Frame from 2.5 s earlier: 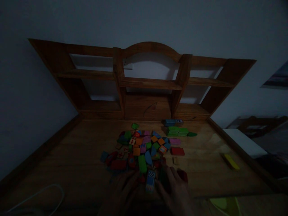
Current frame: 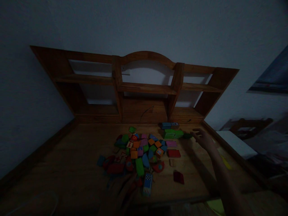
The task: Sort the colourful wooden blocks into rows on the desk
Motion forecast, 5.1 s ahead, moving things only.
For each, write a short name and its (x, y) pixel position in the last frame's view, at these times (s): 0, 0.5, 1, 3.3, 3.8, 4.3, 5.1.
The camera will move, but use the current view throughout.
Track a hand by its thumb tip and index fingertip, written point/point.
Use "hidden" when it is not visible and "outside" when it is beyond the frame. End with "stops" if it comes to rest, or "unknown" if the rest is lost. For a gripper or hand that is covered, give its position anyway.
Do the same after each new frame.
small blue block: (164, 148) hidden hidden (187, 125) (195, 127) (193, 127) (191, 127)
left hand: (131, 192)/(139, 179) (130, 191)/(135, 174) (131, 194)/(133, 176) (120, 193)/(128, 178) (106, 193)/(112, 179) (106, 193)/(111, 181) (108, 188)/(110, 172)
right hand: (191, 132)/(192, 131) (149, 151)/(144, 143) (151, 145)/(147, 139) (188, 130)/(187, 124) (193, 127)/(194, 126) (192, 125)/(193, 121) (155, 158)/(150, 151)

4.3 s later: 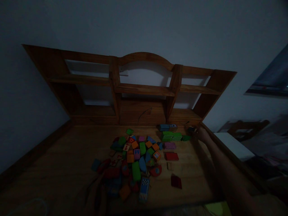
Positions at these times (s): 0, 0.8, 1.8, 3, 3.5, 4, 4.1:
blue half-round block: (143, 164) (143, 164) (142, 162) hidden (183, 129) stops
left hand: (101, 199)/(107, 186) (103, 194)/(106, 177) (104, 193)/(105, 175) unknown
right hand: (191, 127)/(192, 123) (153, 161)/(148, 154) (144, 166)/(137, 163) unknown

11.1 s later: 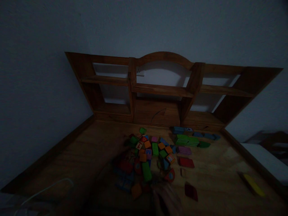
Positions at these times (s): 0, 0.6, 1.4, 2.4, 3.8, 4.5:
wooden cube with red marking: (139, 146) (139, 146) (139, 146) (141, 144) (150, 161) (199, 169)
left hand: (130, 146)/(131, 142) (132, 144)/(130, 141) (138, 145)/(138, 137) (140, 147)/(141, 140) (145, 164)/(150, 156) (141, 148)/(142, 142)
right hand: (158, 194)/(153, 184) (154, 188)/(152, 180) (148, 176)/(148, 164) (147, 177)/(147, 165) (148, 184)/(148, 166) (197, 173)/(202, 169)

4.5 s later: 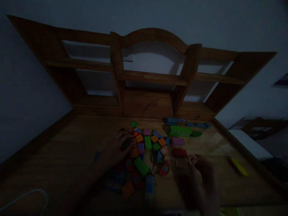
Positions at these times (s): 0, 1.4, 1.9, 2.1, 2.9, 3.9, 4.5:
wooden cube with red marking: (193, 160) (179, 163) stops
wooden cube with red 7: (133, 142) (133, 141) (139, 138) (176, 162) (178, 163) stops
left hand: (132, 143)/(134, 137) (134, 143)/(134, 137) (139, 141)/(138, 135) (178, 167)/(178, 157) (180, 169)/(181, 163) (177, 150)/(172, 142) (132, 133)/(134, 130)
right hand: (191, 164)/(196, 159) (181, 165)/(179, 160) (198, 161)/(195, 162) (202, 160)/(197, 162) (200, 161)/(195, 163) (199, 161)/(195, 163) (197, 161)/(194, 163)

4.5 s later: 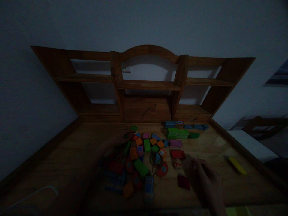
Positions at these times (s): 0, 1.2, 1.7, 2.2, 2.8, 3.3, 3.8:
wooden cube with red 9: hidden hidden hidden hidden (134, 131) (143, 127) (180, 161)
left hand: (132, 137)/(134, 135) (180, 170)/(178, 163) (181, 170)/(181, 162) (179, 153)/(175, 143) (133, 132)/(137, 132) (145, 131)/(146, 129) (182, 168)/(180, 163)

